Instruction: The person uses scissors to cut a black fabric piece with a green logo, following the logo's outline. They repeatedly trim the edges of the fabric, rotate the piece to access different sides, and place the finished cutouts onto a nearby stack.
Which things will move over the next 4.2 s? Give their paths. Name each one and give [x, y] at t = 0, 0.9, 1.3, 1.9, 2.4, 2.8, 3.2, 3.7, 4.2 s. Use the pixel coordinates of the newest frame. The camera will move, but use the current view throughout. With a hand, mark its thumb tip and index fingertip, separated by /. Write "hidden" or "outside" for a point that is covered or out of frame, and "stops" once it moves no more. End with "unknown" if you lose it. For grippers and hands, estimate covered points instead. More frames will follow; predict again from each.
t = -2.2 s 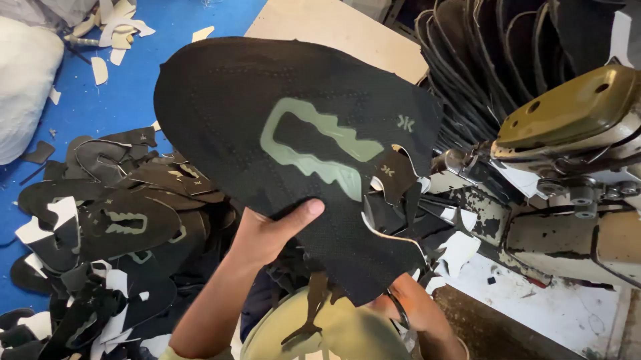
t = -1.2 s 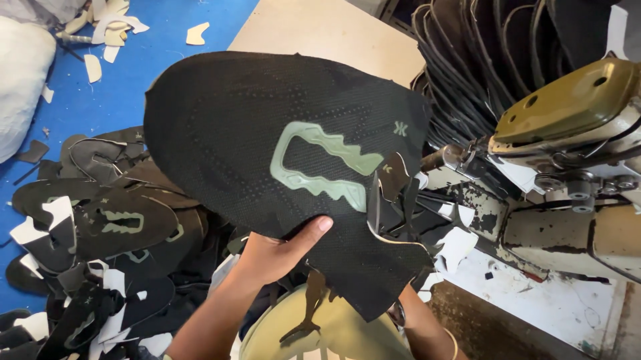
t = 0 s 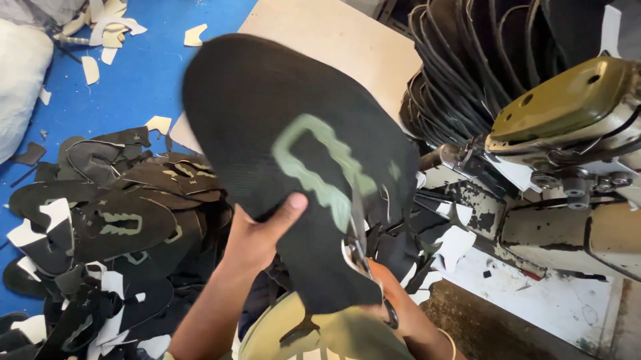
metal scissors: [363, 245] [365, 251] [364, 257] [367, 262] [366, 264] [373, 257] [366, 257] [371, 264] [374, 242]
black shoe upper with green logo: [306, 160] [325, 167] [329, 168] [339, 183] [345, 198] [342, 193] [341, 188] [351, 205] [345, 193]
left hand: [297, 198]/[293, 175] [302, 195]/[304, 173] [297, 186]/[296, 153] [315, 210]/[315, 182] [324, 222]/[326, 188] [324, 222]/[320, 190] [312, 205]/[314, 184] [327, 222]/[328, 176] [328, 213]/[324, 181]
right hand: [359, 305]/[353, 262] [353, 290]/[357, 293] [354, 294]/[368, 299] [355, 299]/[358, 295] [359, 305]/[356, 287] [352, 289]/[350, 286] [354, 294]/[361, 301] [358, 300]/[345, 264] [348, 268]/[334, 244]

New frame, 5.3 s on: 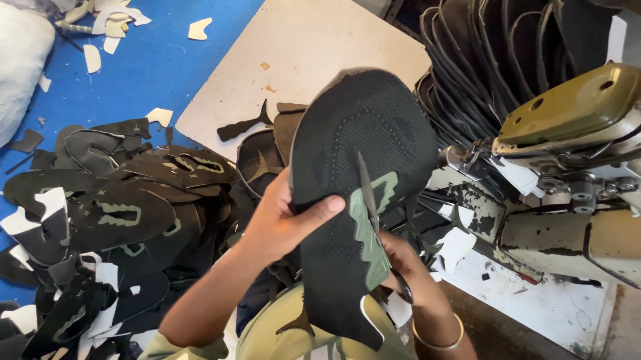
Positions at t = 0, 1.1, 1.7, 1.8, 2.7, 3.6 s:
metal scissors: [378, 228] [374, 228] [380, 201] [374, 202] [369, 212] [363, 235]
black shoe upper with green logo: [359, 192] [355, 203] [354, 195] [354, 196] [352, 211] [362, 226]
left hand: [334, 203]/[335, 174] [329, 227]/[335, 181] [339, 236]/[334, 205] [326, 222]/[318, 173] [312, 223]/[306, 191] [330, 232]/[335, 201]
right hand: [372, 273]/[352, 238] [352, 272]/[342, 255] [330, 310]/[324, 287] [322, 303]/[318, 282] [333, 315]/[330, 298] [374, 306]/[370, 270]

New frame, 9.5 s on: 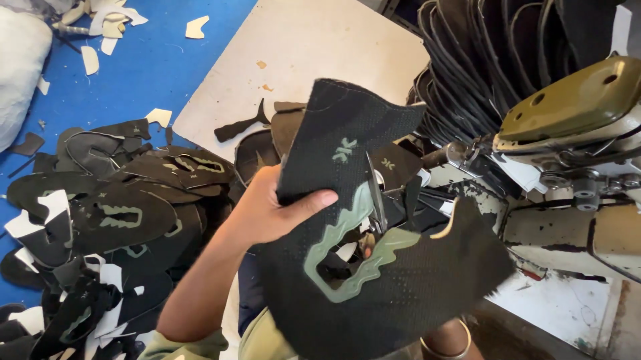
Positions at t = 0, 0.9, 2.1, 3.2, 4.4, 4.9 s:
metal scissors: hidden [372, 234] [366, 230] [354, 239] [364, 225] [365, 210]
black shoe upper with green logo: [356, 245] [137, 215] [127, 216] stops
black shoe upper with green logo: [330, 150] [330, 150] [317, 162] [295, 132] [297, 155] [300, 159]
left hand: [327, 196]/[327, 180] [103, 205]/[22, 204] [326, 184]/[323, 167] [290, 169]/[279, 141] [322, 211]/[318, 194] [328, 211]/[328, 193]

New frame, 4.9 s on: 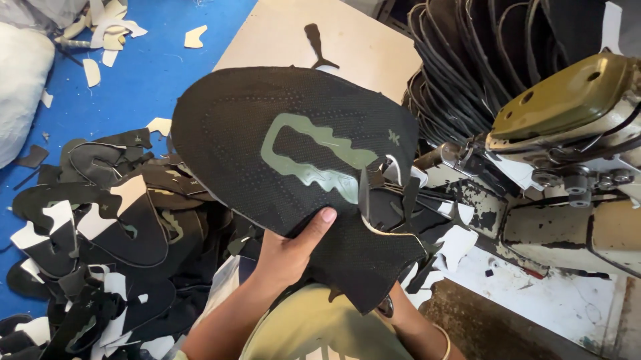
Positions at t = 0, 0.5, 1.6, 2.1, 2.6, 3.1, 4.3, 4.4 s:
metal scissors: [367, 215] [367, 217] [380, 229] [377, 235] [372, 245] [368, 251] [364, 257] [365, 257]
black shoe upper with green logo: [301, 165] [315, 168] [324, 175] [328, 178] [326, 177] [335, 179] [342, 191] [342, 191]
left hand: [329, 217]/[329, 199] [328, 222]/[325, 200] [332, 228]/[332, 212] [328, 229]/[328, 211] [324, 228]/[325, 210] [309, 208]/[314, 192] [313, 211]/[309, 171] [317, 214]/[314, 173]
right hand: [339, 293]/[334, 260] [354, 279]/[344, 261] [356, 260]/[341, 248] [358, 259]/[337, 244] [358, 270]/[354, 265] [358, 287]/[368, 288] [356, 289]/[360, 288] [357, 292]/[361, 286]

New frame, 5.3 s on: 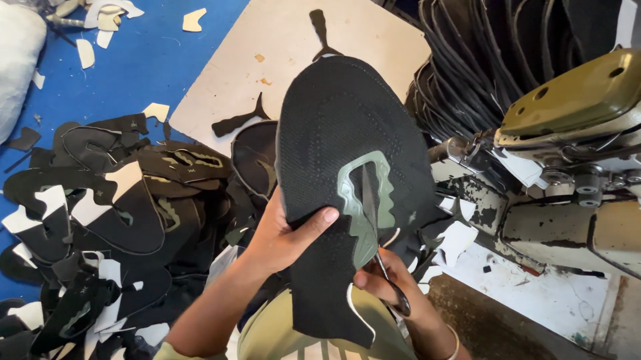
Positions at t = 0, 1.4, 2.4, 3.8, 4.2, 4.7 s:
metal scissors: [379, 250] [378, 236] [377, 228] [382, 196] [367, 214] [362, 210]
black shoe upper with green logo: [353, 185] [354, 192] [355, 191] [360, 196] [352, 206] [348, 208]
left hand: [330, 214]/[324, 172] [335, 206]/[326, 168] [326, 196]/[323, 154] [341, 231]/[338, 194] [308, 219]/[299, 160] [311, 226]/[310, 183]
right hand: [360, 280]/[363, 277] [357, 276]/[345, 253] [378, 273]/[354, 243] [354, 288]/[351, 277] [356, 272]/[356, 257] [359, 282]/[357, 268]

